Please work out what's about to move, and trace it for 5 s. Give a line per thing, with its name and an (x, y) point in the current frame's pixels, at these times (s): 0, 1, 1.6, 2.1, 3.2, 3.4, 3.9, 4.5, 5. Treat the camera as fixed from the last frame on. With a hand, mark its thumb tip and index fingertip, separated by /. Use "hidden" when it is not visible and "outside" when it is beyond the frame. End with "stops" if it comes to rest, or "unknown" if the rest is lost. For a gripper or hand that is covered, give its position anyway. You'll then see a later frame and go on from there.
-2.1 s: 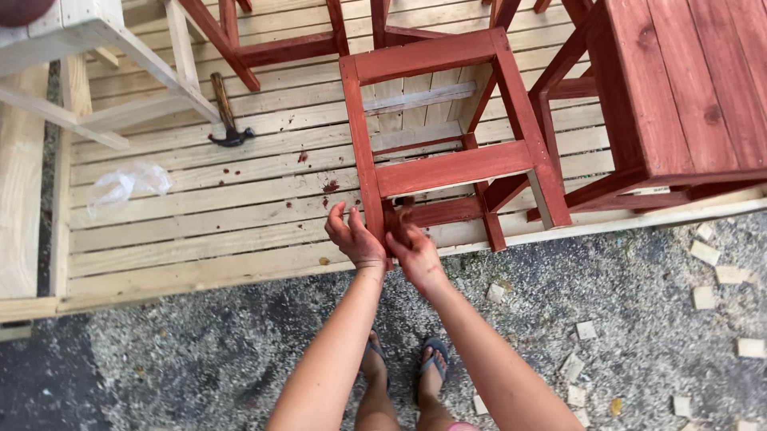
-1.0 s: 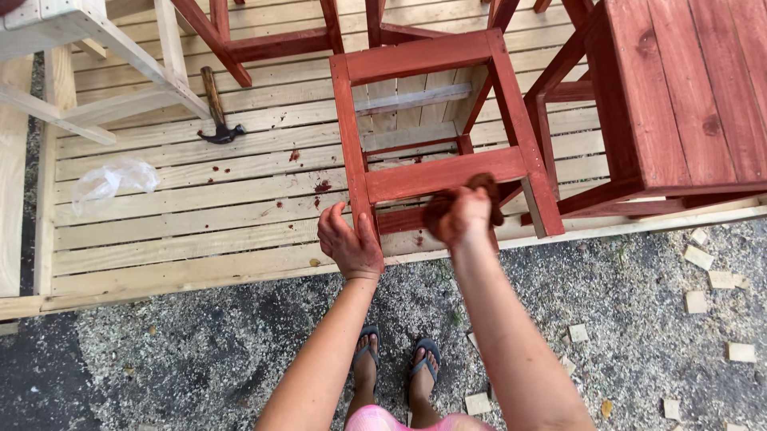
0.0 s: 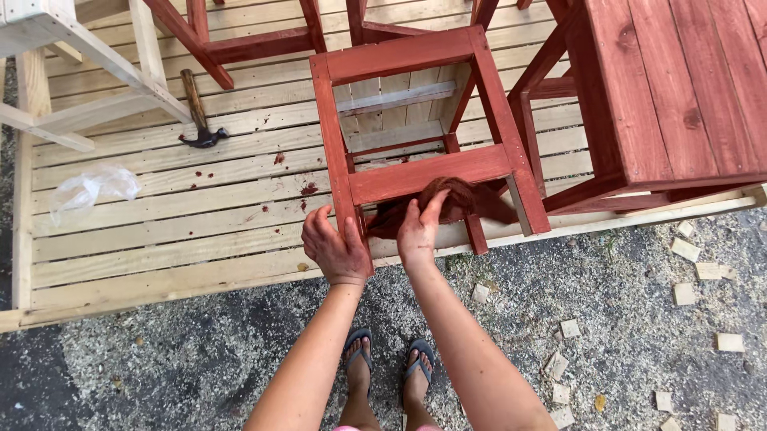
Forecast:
dark red-stained rag: (439, 202) (419, 205) (379, 208) (388, 227) (417, 204) (376, 204) (481, 187) (421, 203) (414, 207)
left hand: (352, 218)/(330, 207) (355, 214)/(330, 202) (350, 213)/(329, 203) (349, 213)/(330, 203) (358, 210)/(334, 202) (355, 211)/(329, 202) (362, 207)/(334, 194) (374, 212)/(344, 181) (376, 213)/(346, 183)
right hand: (410, 199)/(443, 185) (383, 213)/(400, 199) (365, 206)/(363, 215) (413, 204)/(402, 204) (416, 193)/(419, 198) (375, 204)/(369, 209) (503, 171)/(503, 163) (448, 180)/(445, 179) (437, 187)/(435, 180)

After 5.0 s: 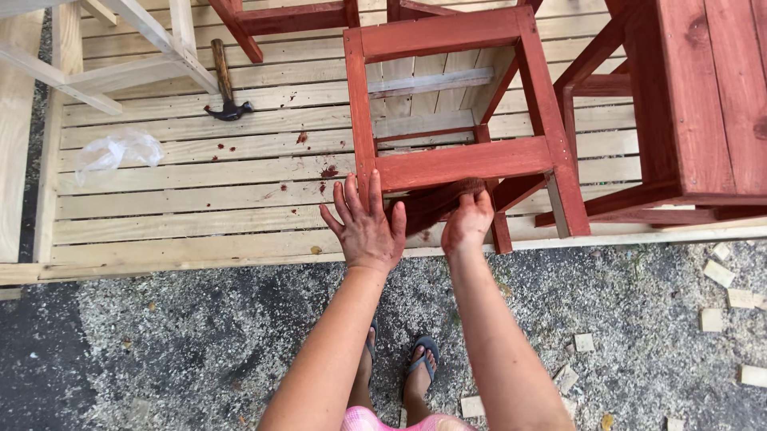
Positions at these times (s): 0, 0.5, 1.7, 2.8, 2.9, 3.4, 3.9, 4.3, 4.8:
dark red-stained rag: (439, 202) (469, 198) (401, 200) (486, 213) (482, 215) (497, 200) (486, 192) (489, 201) (492, 216)
left hand: (400, 205)/(371, 171) (397, 205)/(370, 170) (389, 205)/(361, 172) (490, 217)/(513, 226) (490, 214)/(505, 222) (511, 194)/(508, 181) (508, 215)/(510, 199) (514, 192)/(513, 185) (503, 217)/(512, 195)
right hand: (466, 184)/(463, 176) (522, 170)/(520, 171) (412, 189)/(408, 187) (552, 196)/(528, 190) (532, 201)/(522, 196) (607, 193)/(605, 186) (551, 161)/(563, 148) (536, 171)/(544, 161) (541, 167)/(548, 160)

